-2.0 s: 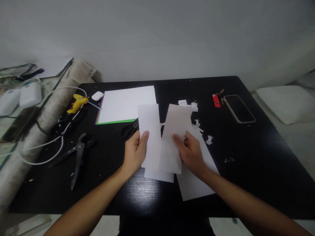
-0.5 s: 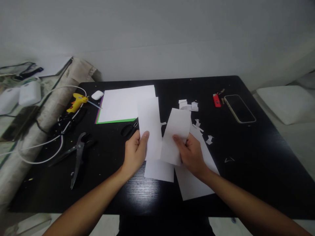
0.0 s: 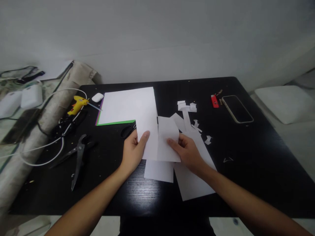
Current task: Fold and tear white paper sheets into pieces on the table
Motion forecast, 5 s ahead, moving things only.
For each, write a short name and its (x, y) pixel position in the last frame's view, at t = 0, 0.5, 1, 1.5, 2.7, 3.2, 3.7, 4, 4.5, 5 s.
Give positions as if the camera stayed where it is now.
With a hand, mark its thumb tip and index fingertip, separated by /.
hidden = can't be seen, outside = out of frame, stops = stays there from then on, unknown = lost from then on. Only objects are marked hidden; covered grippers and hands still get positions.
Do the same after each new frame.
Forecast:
white paper strip: (147, 128) (148, 130) (146, 126) (145, 127) (144, 126) (147, 126) (145, 125) (145, 120) (145, 123) (145, 123)
white paper strip: (168, 138) (171, 135) (171, 135) (172, 134) (170, 133) (171, 132) (164, 139) (159, 145) (157, 147) (159, 155)
left hand: (148, 132)/(149, 133) (149, 133)/(151, 132) (148, 133)/(149, 131) (146, 132)/(147, 129) (143, 130)/(144, 132) (145, 131)/(138, 123) (141, 131)/(140, 132) (148, 135)/(149, 143) (153, 139)/(146, 147) (154, 141)/(150, 155)
right hand: (167, 138)/(166, 138) (171, 137)/(172, 140) (171, 136)/(173, 140) (172, 136)/(172, 136) (166, 142)/(167, 137) (167, 141)/(168, 137) (163, 151)/(162, 141) (159, 162)/(156, 150) (160, 159)/(161, 160) (166, 141)/(171, 149)

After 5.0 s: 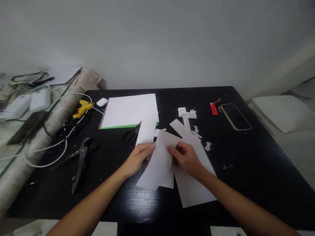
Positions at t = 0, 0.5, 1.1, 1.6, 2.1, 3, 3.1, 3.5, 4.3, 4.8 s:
white paper strip: (159, 159) (160, 160) (160, 154) (165, 142) (164, 146) (161, 150) (161, 148) (160, 149) (158, 137) (161, 136)
left hand: (155, 145)/(151, 159) (161, 149)/(159, 154) (155, 141)/(157, 136) (161, 149)/(162, 148) (161, 150)/(157, 147) (156, 144)/(154, 136) (156, 143)/(153, 134) (152, 139)/(154, 133) (143, 133)/(143, 132) (143, 132)/(142, 131)
right hand: (167, 145)/(172, 153) (169, 142)/(172, 150) (167, 144)/(166, 142) (166, 149)/(167, 143) (176, 136)/(169, 138) (168, 145)/(167, 145) (168, 145)/(168, 145) (168, 147)/(176, 150) (172, 140)/(174, 134) (174, 139)/(173, 135)

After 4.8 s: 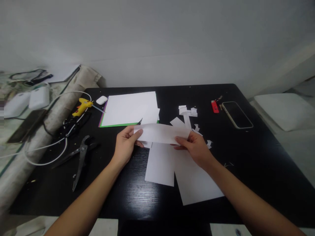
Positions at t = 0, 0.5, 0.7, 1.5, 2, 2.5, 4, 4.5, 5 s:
white paper strip: (161, 134) (161, 134) (165, 146) (177, 168) (179, 175) (176, 182) (176, 179) (183, 179) (184, 180)
left hand: (143, 130)/(143, 129) (140, 130)/(139, 128) (140, 133)/(140, 134) (154, 142)/(157, 135) (162, 147)/(160, 141) (164, 150)/(162, 145) (162, 149)/(165, 144) (163, 152)/(164, 142) (164, 154)/(166, 145)
right hand: (174, 137)/(173, 133) (176, 137)/(173, 134) (190, 143)/(165, 140) (161, 154)/(158, 157) (158, 161)/(158, 159) (163, 149)/(165, 151) (163, 152)/(163, 150) (166, 151)/(165, 143) (165, 152)/(166, 141)

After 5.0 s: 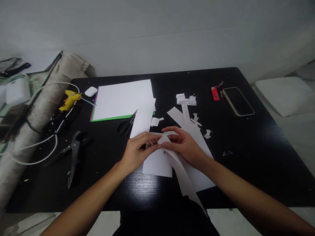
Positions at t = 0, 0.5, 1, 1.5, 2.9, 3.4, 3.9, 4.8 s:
left hand: (161, 146)/(163, 137) (161, 147)/(163, 139) (161, 148)/(163, 140) (160, 148)/(163, 141) (157, 145)/(162, 141) (159, 145)/(163, 142) (159, 145)/(164, 142) (158, 143)/(156, 148)
right hand: (162, 145)/(163, 133) (162, 144)/(165, 141) (162, 143)/(164, 140) (162, 142)/(165, 136) stops

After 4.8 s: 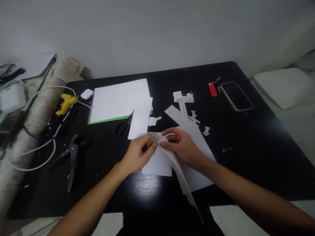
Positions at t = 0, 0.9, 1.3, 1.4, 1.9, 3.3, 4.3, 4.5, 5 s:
white paper strip: (180, 174) (180, 167) (181, 167) (180, 167) (180, 170) (171, 158) (168, 152) (161, 145) (153, 133)
left hand: (157, 143)/(155, 148) (153, 140)/(152, 146) (153, 140)/(152, 147) (153, 140)/(152, 147) (157, 140)/(156, 145) (151, 134)/(150, 142) (157, 136)/(153, 149) (152, 134)/(150, 146) (143, 131)/(142, 142)
right hand: (159, 143)/(162, 136) (159, 139)/(159, 142) (159, 139)/(159, 143) (159, 140)/(160, 143) (156, 145)/(157, 150) (156, 144)/(158, 151) (156, 140)/(159, 148) (157, 139)/(159, 148) (165, 133)/(166, 131)

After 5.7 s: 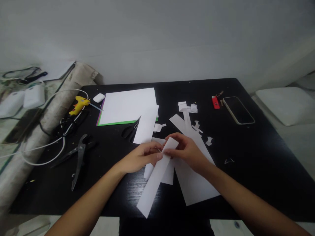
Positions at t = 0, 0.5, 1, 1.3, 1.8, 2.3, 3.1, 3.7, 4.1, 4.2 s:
white paper strip: (157, 176) (159, 180) (146, 180) (146, 179) (146, 178) (144, 178) (142, 180) stops
left hand: (162, 153)/(167, 153) (167, 155)/(164, 158) (162, 146)/(160, 153) (163, 148)/(163, 154) (162, 148)/(161, 155) (163, 150)/(162, 155) stops
right hand: (165, 150)/(167, 139) (166, 144)/(168, 142) (163, 151)/(164, 144) (164, 152)/(165, 146) (163, 153)/(164, 146) (163, 156)/(165, 150) stops

